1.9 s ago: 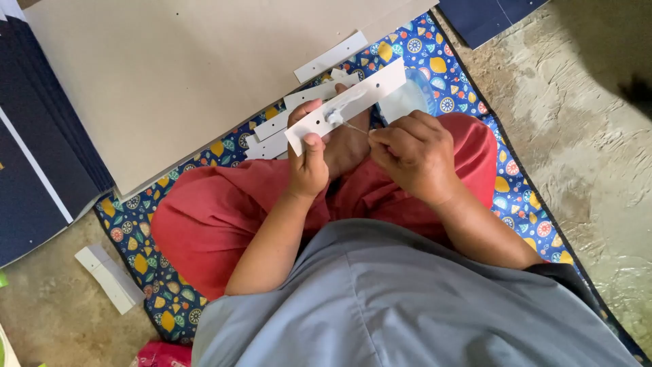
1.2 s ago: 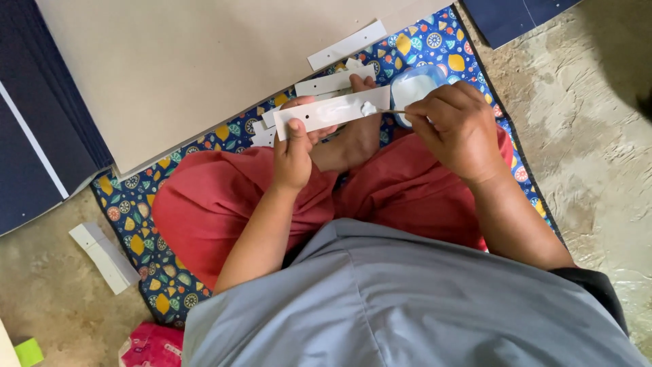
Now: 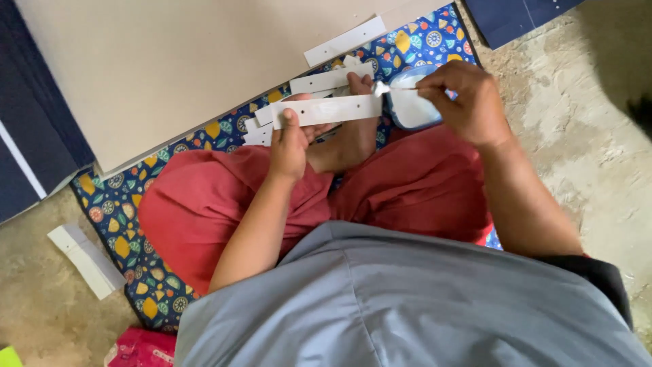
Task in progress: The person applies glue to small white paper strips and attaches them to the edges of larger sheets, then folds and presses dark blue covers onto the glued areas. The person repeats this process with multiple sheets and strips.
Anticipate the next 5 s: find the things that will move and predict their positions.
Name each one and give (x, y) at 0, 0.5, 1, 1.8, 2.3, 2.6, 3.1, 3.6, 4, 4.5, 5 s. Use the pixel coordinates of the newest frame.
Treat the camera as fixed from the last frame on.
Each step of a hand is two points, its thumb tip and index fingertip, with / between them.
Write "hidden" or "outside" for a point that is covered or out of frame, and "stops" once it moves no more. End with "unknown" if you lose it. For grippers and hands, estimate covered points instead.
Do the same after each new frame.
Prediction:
glue applicator stick: (397, 89) (445, 86) (459, 89) (465, 71) (461, 76) (463, 80) (466, 73) (483, 75) (419, 86) (336, 117) (365, 104)
left hand: (284, 112)/(307, 99) (282, 108)/(302, 93) (285, 108)/(304, 95) (284, 109)/(303, 98) (288, 109)/(307, 98) (287, 109)/(306, 97) (288, 109)/(308, 98) (284, 108)/(305, 96) (287, 111)/(307, 94) (291, 125)/(304, 98) (296, 134)/(297, 96)
right hand: (425, 90)/(422, 85) (465, 83)/(468, 84) (483, 78)/(482, 75) (481, 66)/(477, 60) (481, 71)/(478, 65) (487, 76)/(482, 70) (492, 70)/(486, 64) (509, 78)/(503, 73) (448, 85)/(437, 87) (368, 115)/(359, 113) (395, 103)/(387, 105)

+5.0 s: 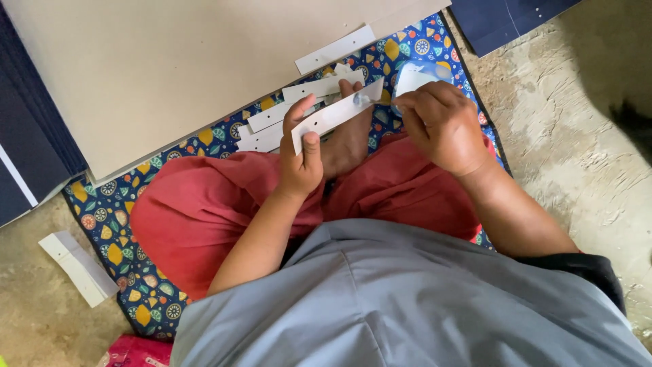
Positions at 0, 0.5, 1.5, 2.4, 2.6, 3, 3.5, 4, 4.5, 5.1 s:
white paper strip with two holes: (338, 113) (342, 111) (317, 103) (309, 105) (308, 105) (291, 103) (315, 109) (315, 114) (321, 113) (321, 113)
glue applicator stick: (377, 102) (347, 120) (360, 93) (346, 91) (344, 93) (391, 81) (363, 89) (358, 87) (338, 110) (356, 98)
left hand: (307, 133)/(307, 94) (311, 134)/(309, 94) (280, 128)/(274, 94) (280, 138)/(268, 104) (276, 138)/(267, 103) (268, 136)/(253, 106) (283, 137)/(275, 104) (291, 142)/(280, 106) (299, 143)/(284, 104) (298, 145)/(285, 103)
right hand: (407, 101)/(399, 103) (381, 120)/(373, 119) (380, 115)/(383, 100) (370, 114)/(366, 102) (373, 116)/(364, 105) (412, 94)/(408, 80) (391, 72)/(381, 78) (388, 71)/(378, 78) (363, 93)/(355, 100) (385, 83)/(374, 88)

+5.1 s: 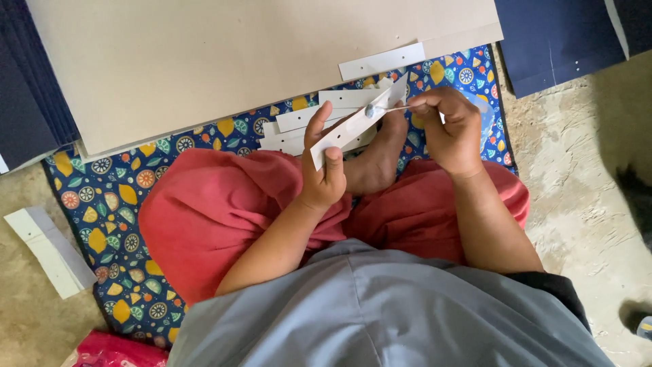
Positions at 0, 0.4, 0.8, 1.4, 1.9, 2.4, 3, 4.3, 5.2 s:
white paper strip with two holes: (360, 120) (360, 117) (360, 124) (366, 124) (366, 121) (329, 113) (233, 119) (177, 81) (201, 101)
glue applicator stick: (390, 109) (391, 127) (404, 106) (411, 110) (408, 125) (470, 119) hidden (343, 148) (343, 148)
large beige paper sheet: (244, 56) (244, 56) (244, 56) (244, 56) (244, 56) (244, 56) (244, 56) (154, 76) (149, 88)
left hand: (330, 150)/(321, 103) (329, 147)/(319, 100) (325, 149)/(316, 105) (328, 150)/(320, 106) (333, 147)/(324, 103) (278, 126)/(291, 102) (184, 140)/(192, 106) (164, 155)/(115, 119) (151, 164)/(148, 156)
right hand: (423, 99)/(412, 104) (420, 110)/(410, 116) (437, 95)/(426, 99) (444, 102)/(432, 105) (436, 114)/(426, 116) (478, 124)/(486, 115) (314, 97)/(303, 102) (224, 99)/(212, 78) (240, 115)/(231, 96)

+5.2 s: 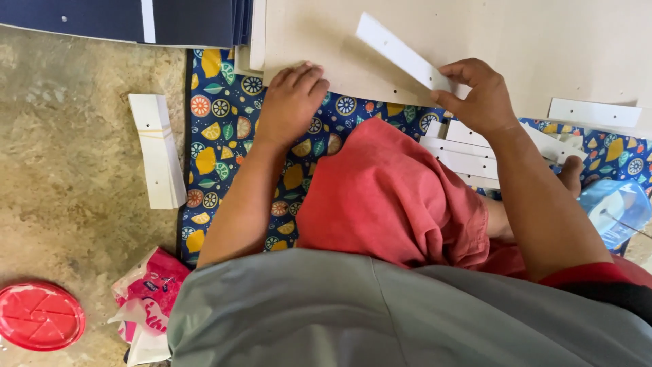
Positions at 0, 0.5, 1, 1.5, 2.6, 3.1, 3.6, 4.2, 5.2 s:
white paper strip with two holes: (405, 57) (383, 88) (399, 54) hidden (347, 37) (374, 79) (369, 89) stops
large beige paper sheet: (469, 41) (477, 46) (481, 42) (479, 47) (468, 50) (465, 47) (461, 50) (462, 54) (462, 56)
left hand: (320, 90)/(322, 80) (326, 91)/(324, 93) (330, 85)/(321, 80) (334, 82)/(337, 73) (341, 87)/(339, 74) (308, 83)/(285, 76) (321, 89)/(282, 76) stops
right hand: (436, 97)/(444, 74) (422, 109)/(424, 85) (437, 91)/(444, 68) (395, 79)/(393, 63) (361, 75)/(358, 62) (414, 104)/(419, 79) (408, 106)/(410, 83) (406, 107)/(409, 84) (407, 108)/(407, 88)

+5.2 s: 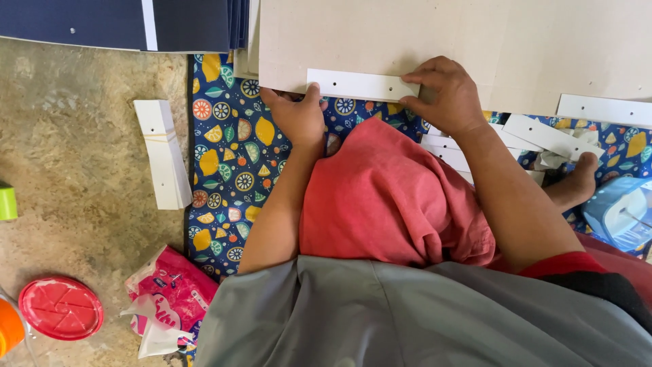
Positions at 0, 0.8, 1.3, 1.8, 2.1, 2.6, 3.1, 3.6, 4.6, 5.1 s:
white paper strip with two holes: (363, 87) (362, 86) (361, 87) (361, 86) (360, 87) (359, 89) (360, 90) (360, 90) (385, 79) (385, 79)
large beige paper sheet: (464, 46) (464, 47) (464, 48) (464, 48) (461, 47) (461, 47) (462, 47) (461, 47) (480, 42) (505, 18)
left hand: (313, 86)/(273, 75) (313, 87)/(272, 76) (313, 88)/(272, 76) (312, 86)/(272, 76) (310, 87)/(268, 74) (311, 90)/(271, 78) (311, 92)/(274, 78) (311, 89)/(274, 76) (305, 85)/(260, 83) (340, 86)/(340, 70)
right hand: (407, 101)/(406, 80) (406, 102)/(406, 86) (406, 98)/(405, 83) (408, 98)/(405, 82) (406, 100)/(404, 82) (403, 100)/(401, 87) (404, 101)/(402, 88) (404, 101)/(402, 87) (610, 134)/(608, 131) (613, 143)/(620, 148)

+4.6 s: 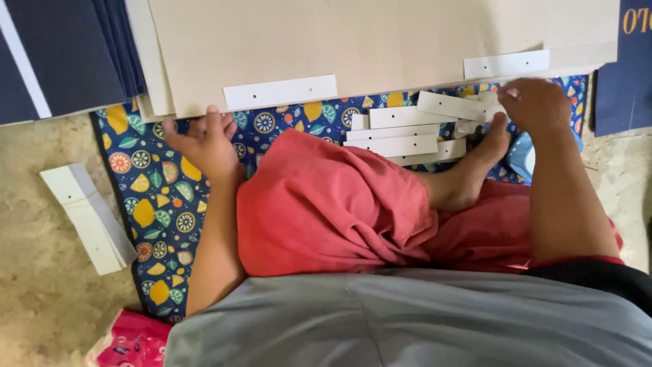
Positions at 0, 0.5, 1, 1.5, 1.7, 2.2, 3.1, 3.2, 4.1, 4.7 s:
white paper strip with two holes: (280, 93) (280, 93) (257, 94) (268, 89) (275, 87) (276, 85) (268, 90) (278, 86) (291, 83) (291, 83)
large beige paper sheet: (382, 39) (395, 13) (395, 13) (395, 13) (395, 13) (395, 13) (395, 13) (395, 13) (395, 13) outside
crumpled white tissue: (489, 105) (483, 105) (258, 86) (300, 76) (314, 76) (311, 87) (266, 76) (300, 72) (352, 120) (363, 117)
left hand: (211, 113)/(169, 121) (243, 107)/(238, 93) (257, 110)/(240, 90) (247, 106)/(239, 87) (247, 107)/(241, 87) (246, 107)/(243, 85) (245, 111)/(242, 88) (244, 111)/(242, 86) (250, 105)/(240, 75) (238, 108)/(229, 80)
right hand: (509, 97)/(508, 94) (504, 105)/(508, 108) (277, 97)/(264, 94) (303, 83)/(299, 84) (323, 80)/(313, 83) (318, 84)/(305, 88) (271, 75)/(269, 79) (301, 77)/(298, 78) (350, 107)/(356, 107) (594, 94)/(584, 94)

